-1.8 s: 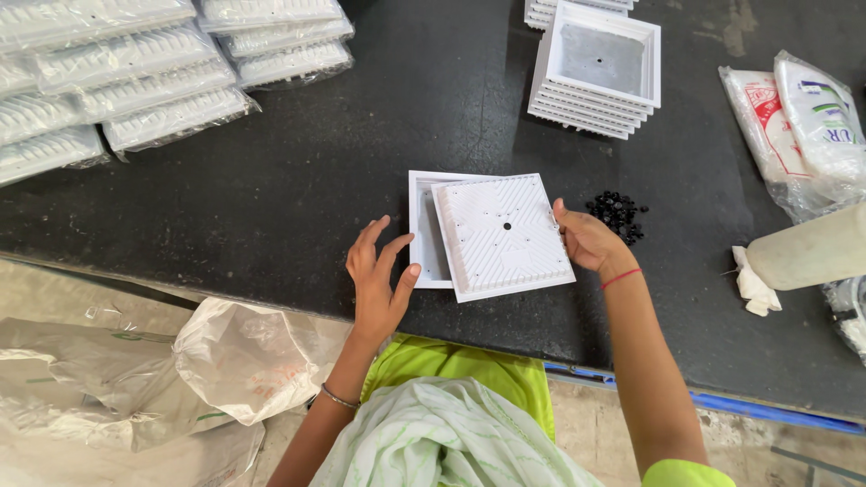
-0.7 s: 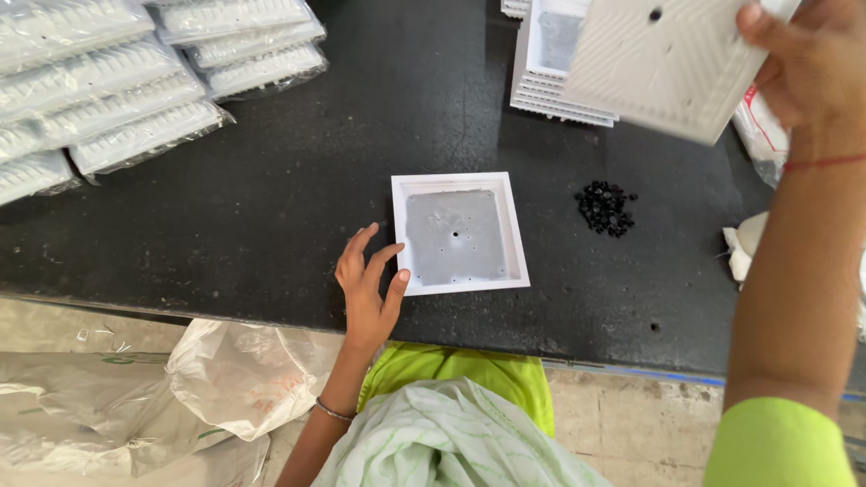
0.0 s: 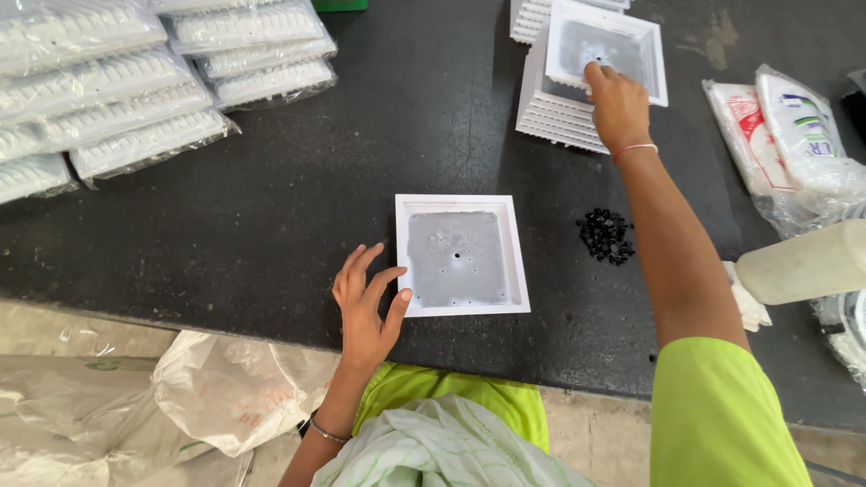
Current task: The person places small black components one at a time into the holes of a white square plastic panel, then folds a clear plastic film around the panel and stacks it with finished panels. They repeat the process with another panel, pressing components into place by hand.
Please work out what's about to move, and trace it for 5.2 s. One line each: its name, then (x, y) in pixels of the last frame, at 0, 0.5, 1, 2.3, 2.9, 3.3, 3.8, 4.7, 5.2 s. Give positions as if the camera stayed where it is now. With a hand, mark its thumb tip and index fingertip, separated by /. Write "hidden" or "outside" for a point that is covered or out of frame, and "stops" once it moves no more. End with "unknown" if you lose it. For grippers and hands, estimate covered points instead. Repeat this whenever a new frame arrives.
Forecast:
white square plastic panel: (604, 54) (598, 59) (596, 61) (597, 104) stops
left hand: (410, 291)/(402, 272) (407, 290)/(402, 274) (404, 291)/(401, 276) (461, 342)/(460, 325) (479, 345)/(472, 320) (439, 323)/(426, 310) (400, 347)/(380, 320) (340, 333)/(336, 327) (455, 378)/(450, 356)
right hand: (592, 92)/(592, 79) (593, 93)/(587, 83) (583, 104)/(573, 83) (571, 333)/(572, 327) (570, 333)/(571, 330) (516, 429)/(515, 427) (523, 359)/(535, 344) (543, 424)/(546, 432) (582, 328)/(583, 328)

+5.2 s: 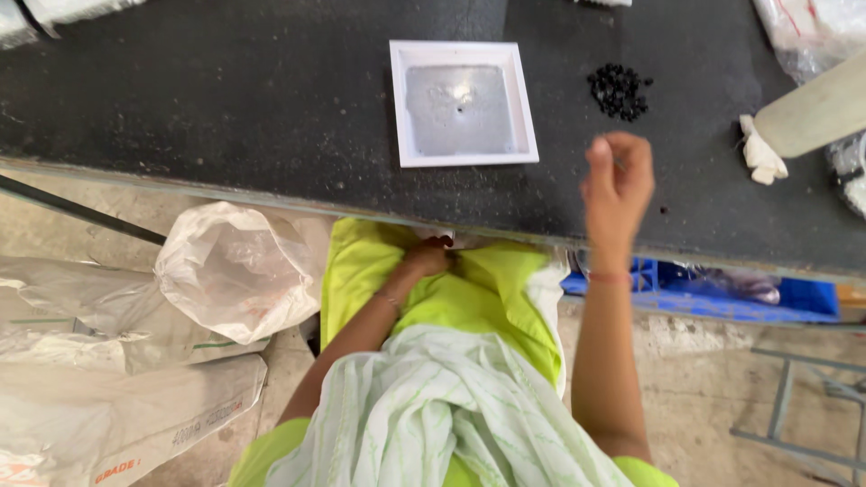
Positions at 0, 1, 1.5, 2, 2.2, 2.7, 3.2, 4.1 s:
left hand: (462, 256)/(456, 239) (512, 248)/(515, 242) (540, 251)/(550, 243) (512, 256)/(499, 258) (507, 254)/(488, 258) (508, 257)/(486, 257) (478, 207)/(465, 202) (446, 200)/(443, 184)
right hand: (597, 143)/(598, 147) (567, 149)/(567, 154) (572, 146)/(572, 152) (577, 151)/(575, 156) (574, 149)/(572, 155) stops

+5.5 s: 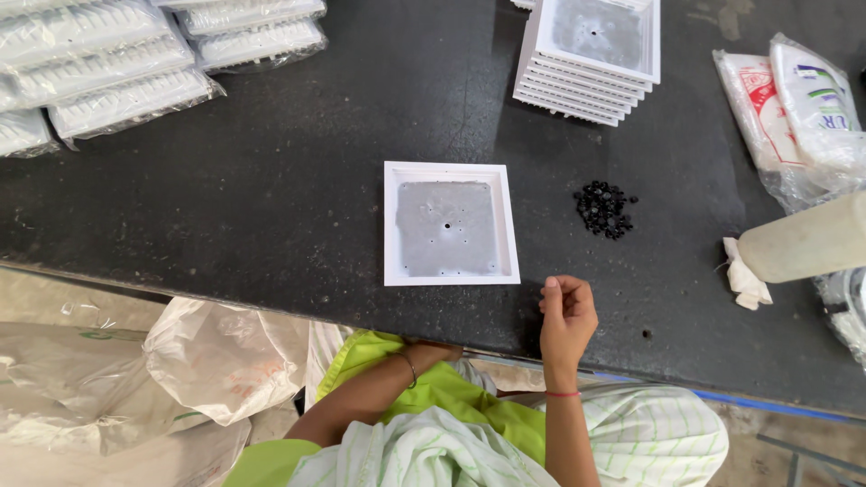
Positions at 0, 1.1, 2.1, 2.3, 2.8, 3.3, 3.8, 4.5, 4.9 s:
white square plastic panel: (449, 223) (449, 223) (462, 211) (508, 152) (486, 199) (467, 203) (444, 207) stops
left hand: (470, 333)/(474, 317) (374, 82)/(382, 87) (311, 97)/(347, 102) (351, 97)/(398, 107) (411, 130)/(425, 154) (407, 155)/(409, 164) (393, 155)/(392, 154) (394, 158)/(391, 159) (397, 154)/(391, 163)
right hand: (552, 281)/(552, 285) (473, 310)/(479, 296) (484, 260)/(466, 247) (545, 195)/(545, 180) (550, 206)/(535, 198) (701, 300)/(688, 256) (552, 271)/(562, 251) (633, 224)/(631, 201) (636, 205)/(644, 195)

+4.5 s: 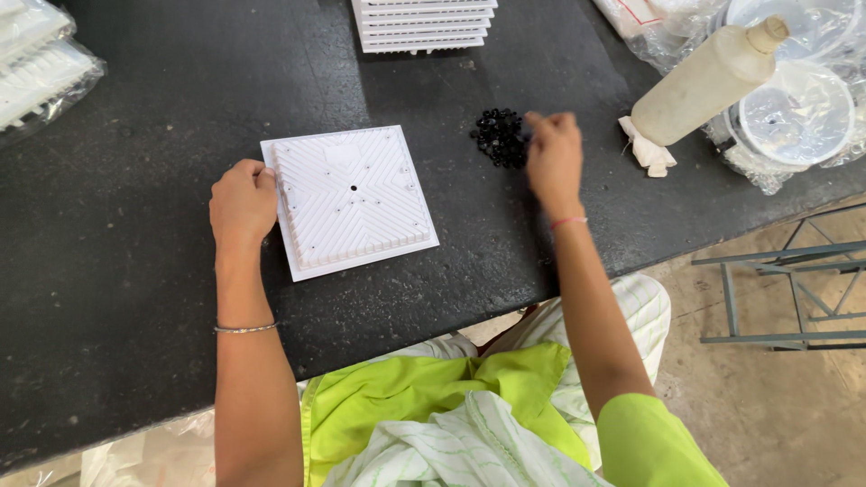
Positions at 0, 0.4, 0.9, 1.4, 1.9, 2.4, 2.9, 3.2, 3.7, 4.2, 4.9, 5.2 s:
white square plastic panel: (350, 199) (355, 198) (361, 193) (360, 192) (357, 195) (357, 196) (358, 193) (361, 190) (371, 177) (410, 161) outside outside
small black plug: hidden (531, 118) (404, 151) (354, 187) (354, 189) (360, 187) (368, 188) (373, 189) (382, 191) (403, 198) outside outside
left hand: (268, 171)/(266, 173) (270, 166)/(268, 177) (279, 145)/(283, 184) (275, 140)/(281, 183) (274, 143)/(276, 184) (271, 141)/(274, 178) (274, 138)/(280, 180) (275, 138)/(282, 174) (283, 129)/(284, 144) (273, 150)/(267, 137) (89, 162)/(121, 126) (98, 161)/(150, 113)
right hand: (539, 140)/(529, 118) (534, 118)/(538, 104) (415, 157)/(409, 144) (363, 192)/(354, 181) (367, 194)/(354, 182) (365, 188)/(324, 119) (371, 191)/(322, 127) (372, 190)/(325, 117) (398, 102)/(385, 66) (448, 148)/(455, 133) outside outside

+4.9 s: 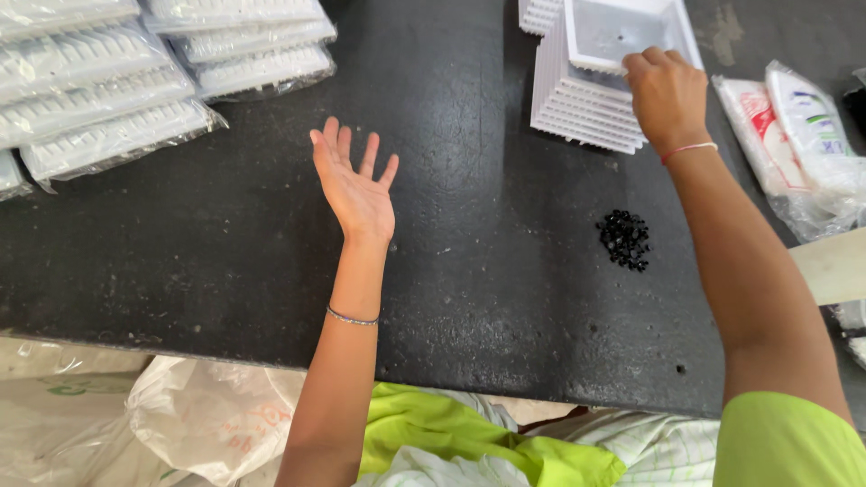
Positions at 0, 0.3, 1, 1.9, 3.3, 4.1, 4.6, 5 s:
white square plastic panel: (629, 30) (629, 44) stops
left hand: (312, 141)/(331, 120) (316, 142)/(358, 119) (341, 139)/(392, 122) (337, 134)/(380, 161) (403, 145)/(418, 160) (409, 184)/(437, 123) (433, 195)/(459, 143) (382, 98)/(329, 30)
right hand: (635, 77)/(631, 74) (631, 83)/(630, 84) (636, 96)/(632, 91) (558, 230)/(557, 235) (521, 206)/(524, 194) (560, 188)/(587, 161) (547, 200)/(605, 151) (553, 188)/(559, 169)

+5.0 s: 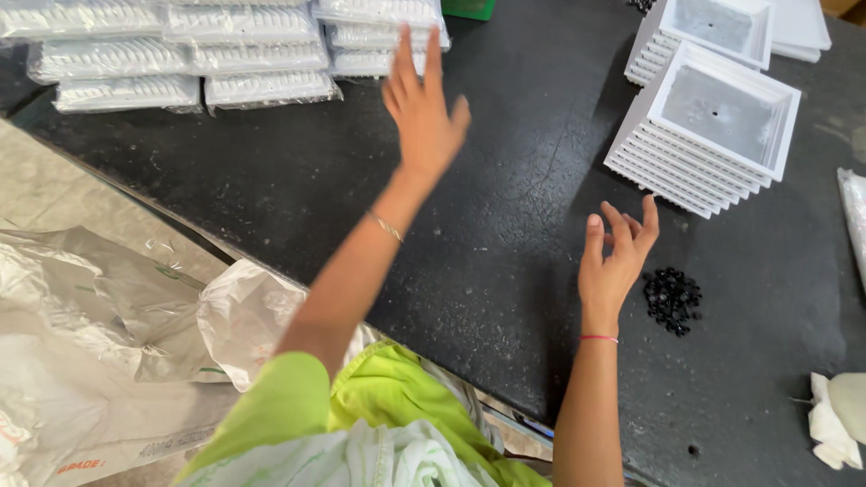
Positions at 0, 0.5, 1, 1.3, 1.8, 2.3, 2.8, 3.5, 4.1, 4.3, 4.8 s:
plastic-wrapped pack of white panels: (382, 5) (382, 5) outside outside outside (450, 71) (535, 250) (479, 260) (471, 259) (479, 253) (490, 263)
right hand: (594, 217)/(606, 201) (584, 221)/(581, 216) (576, 223)/(575, 219) (573, 224)/(572, 222) (576, 225)/(574, 223) (566, 223)/(555, 209) (576, 281)/(579, 246) (509, 263)/(503, 219) (497, 253)/(503, 242) (534, 244)/(542, 238) (547, 270)/(560, 253)

